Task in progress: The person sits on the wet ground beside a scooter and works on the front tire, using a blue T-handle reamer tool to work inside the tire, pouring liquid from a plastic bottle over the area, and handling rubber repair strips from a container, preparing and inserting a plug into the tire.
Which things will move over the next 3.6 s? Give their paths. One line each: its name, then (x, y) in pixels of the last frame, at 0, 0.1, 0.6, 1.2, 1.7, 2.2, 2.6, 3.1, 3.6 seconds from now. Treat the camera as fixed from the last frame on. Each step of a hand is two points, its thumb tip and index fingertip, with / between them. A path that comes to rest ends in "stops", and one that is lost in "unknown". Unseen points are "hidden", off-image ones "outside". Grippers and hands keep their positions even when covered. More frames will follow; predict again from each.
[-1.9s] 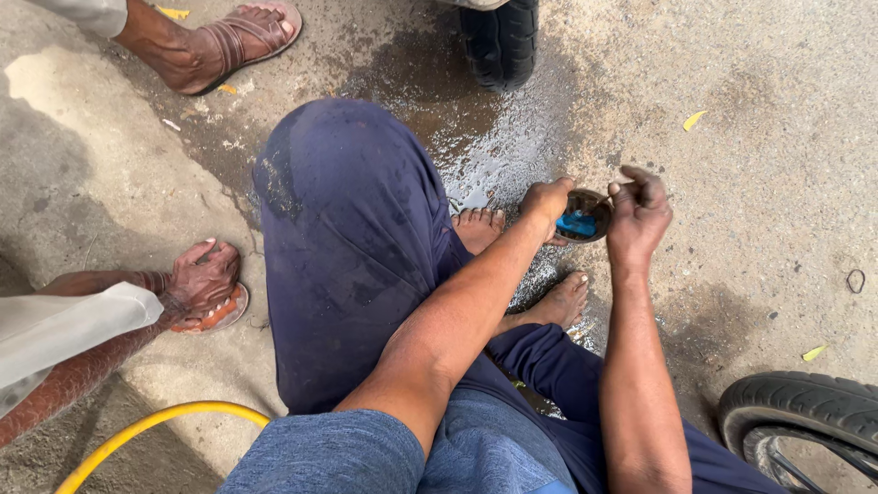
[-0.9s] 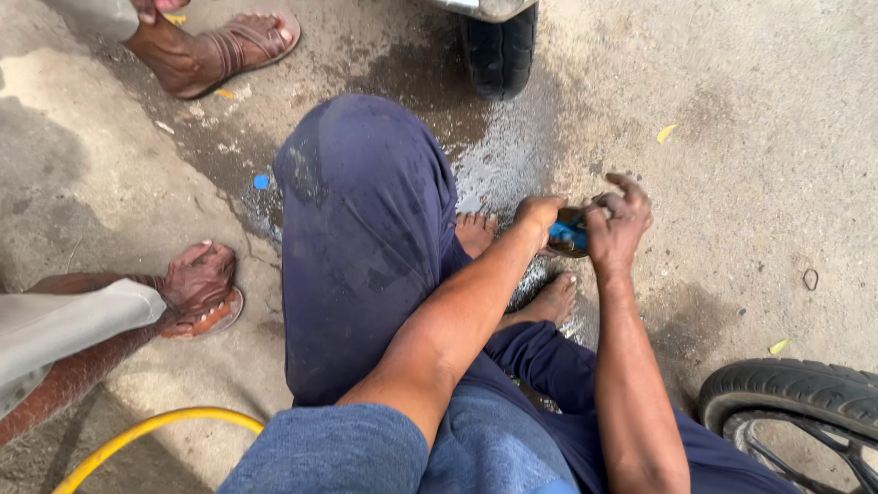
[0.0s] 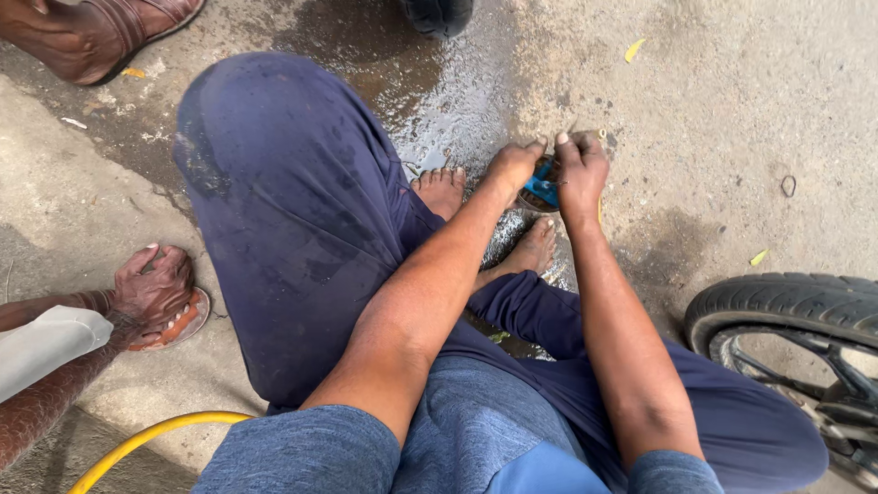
blue T-handle spiral reamer: (543, 187) (541, 190) (551, 212) (640, 224) (518, 242) (532, 278) (545, 377) (517, 351) (507, 349)
round container of repair strips: (543, 187) (542, 189) (551, 211) (552, 182) (543, 186) stops
left hand: (545, 135)/(532, 152) (541, 141)/(542, 149) (554, 149)/(556, 180) (546, 129)/(542, 147) (520, 111)/(508, 116) (460, 19)/outside (503, 3)/outside outside outside
right hand: (564, 133)/(561, 147) (548, 140)/(554, 155) (563, 154)/(576, 167) (623, 160)/(622, 171) (459, 224)/(470, 220) (532, 196)/(514, 203) (516, 349)/(518, 349) (494, 325)/(526, 304) (505, 315)/(520, 317)

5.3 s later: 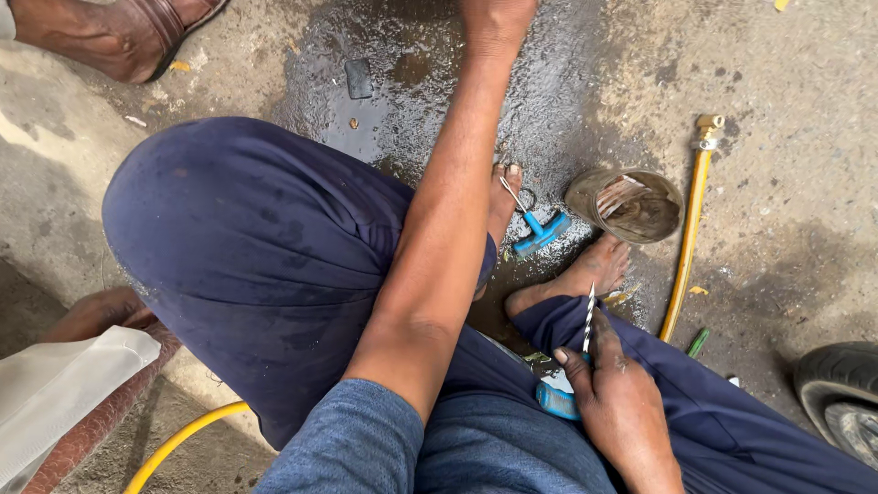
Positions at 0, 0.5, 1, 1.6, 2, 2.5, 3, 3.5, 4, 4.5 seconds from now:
blue T-handle spiral reamer: (573, 387) (582, 369) (655, 198) outside outside outside outside outside outside outside
crumpled plastic water bottle: hidden hidden hidden hidden hidden hidden (241, 155) (323, 335) (491, 232) (486, 223)
right hand: (559, 355)/(597, 313) (548, 389)/(574, 325) (608, 194)/(622, 158) outside outside outside outside outside outside outside

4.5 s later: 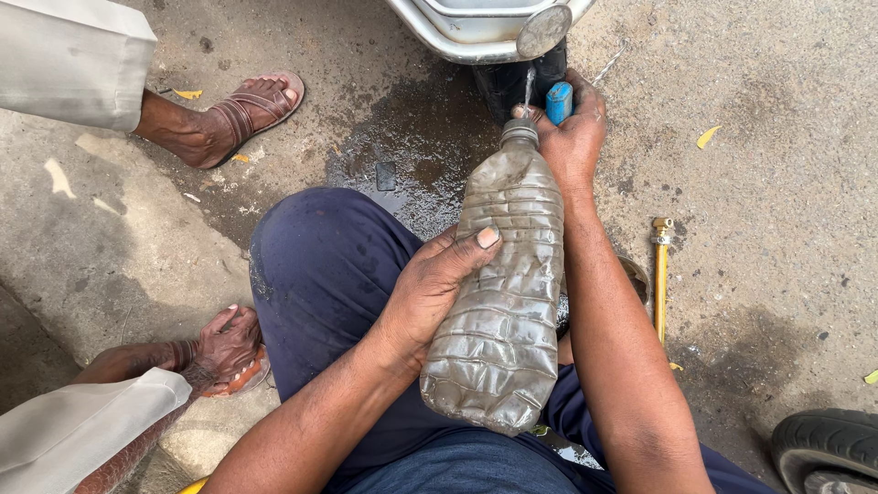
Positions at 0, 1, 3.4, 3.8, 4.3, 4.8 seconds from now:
blue T-handle spiral reamer: (561, 102) (555, 83) (591, 188) (587, 178) stops
crumpled plastic water bottle: (499, 281) (187, 332) hidden hidden hidden hidden
left hand: (488, 233)/(512, 234) (190, 363)/(180, 340) unknown
right hand: (520, 113)/(570, 75) (520, 81)/(562, 65) (560, 189)/(571, 136) (553, 182)/(570, 125) (552, 176)/(570, 118) (551, 174)/(570, 116)

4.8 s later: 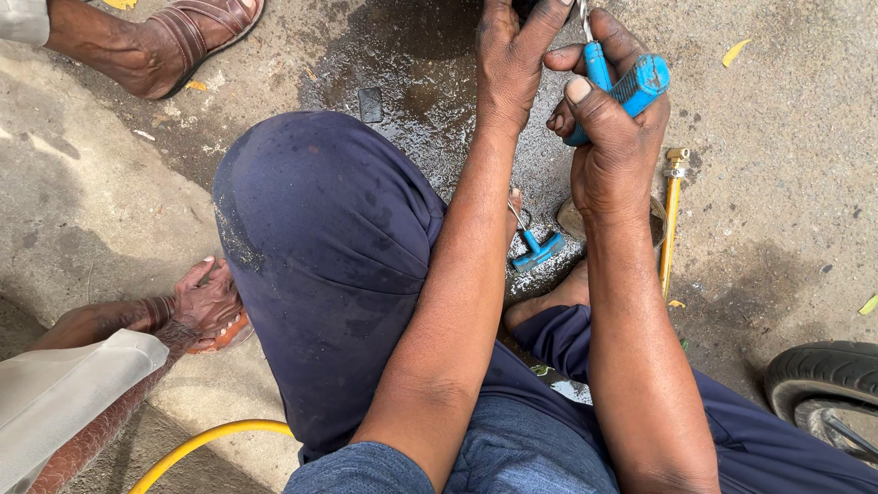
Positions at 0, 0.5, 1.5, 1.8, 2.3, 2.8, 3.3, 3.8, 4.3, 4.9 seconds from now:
blue T-handle spiral reamer: (613, 91) (624, 69) (623, 30) (605, 46) (603, 46) (599, 48) (586, 50) (581, 58) (575, 63) (572, 63)
crumpled plastic water bottle: hidden hidden hidden hidden hidden (306, 153) outside outside (428, 49) (391, 87)
left hand: (557, 8)/outside (567, 3)/outside (536, 52)/(496, 18) (188, 246)/(175, 229) (353, 238)/(356, 234) (309, 160)/(330, 149) (401, 22)/outside (473, 40)/outside (466, 67)/outside (354, 77)/(388, 74)
right hand: (574, 91)/(596, 17) (581, 72)/(603, 17) (598, 50)/outside (580, 60)/(596, 2) (575, 63)/(591, 6) (571, 64)/(588, 7) (565, 67)/(578, 13) (560, 73)/(574, 15) stops

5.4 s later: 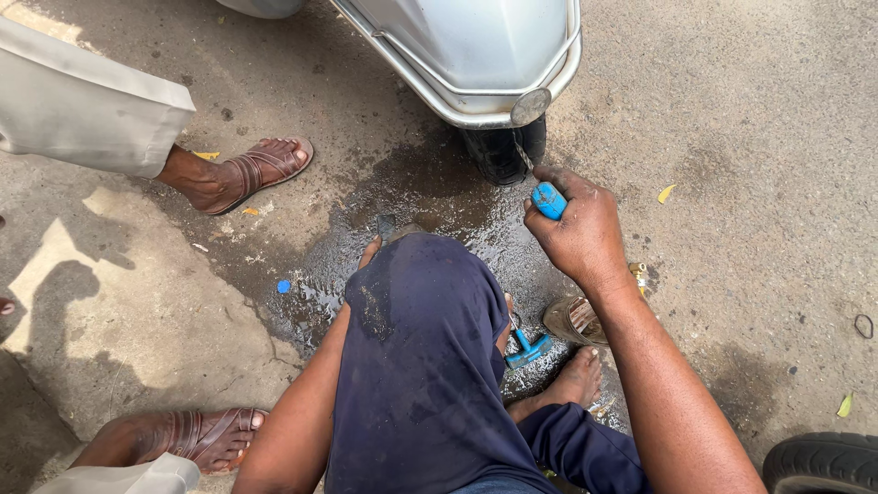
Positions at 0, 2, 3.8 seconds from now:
blue T-handle spiral reamer: (546, 196) (630, 194) (643, 190)
crumpled plastic water bottle: (403, 233) (413, 252) (413, 252)
right hand: (528, 205)/(538, 173) (606, 184)/(601, 173) (635, 168)/(630, 172)

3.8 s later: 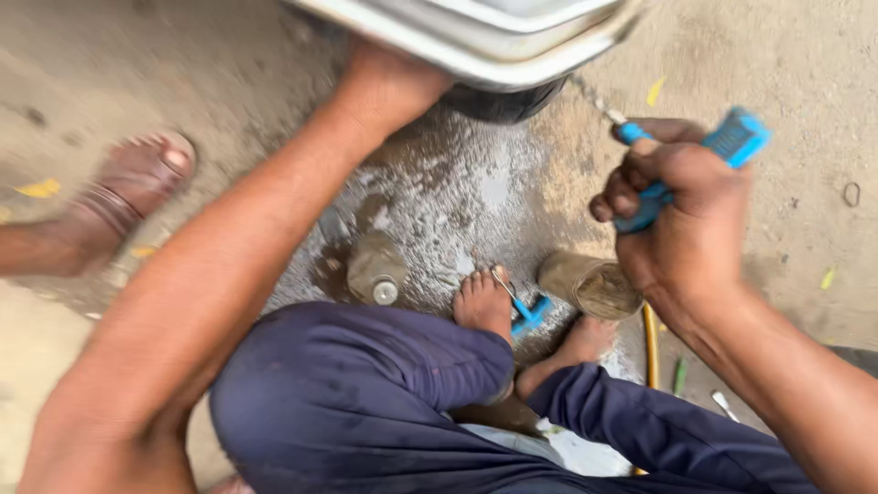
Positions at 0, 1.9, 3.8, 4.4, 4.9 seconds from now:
blue T-handle spiral reamer: (679, 162) (671, 115) (683, 92) (640, 123) (686, 136)
left hand: (476, 49)/(453, 3) (488, 25)/outside (482, 20)/outside (481, 28)/outside (449, 60)/(436, 48)
right hand: (667, 131)/(656, 133) (644, 99)/(639, 94) (658, 84)/(654, 94) (700, 116)/(670, 75) (629, 127)/(632, 119)

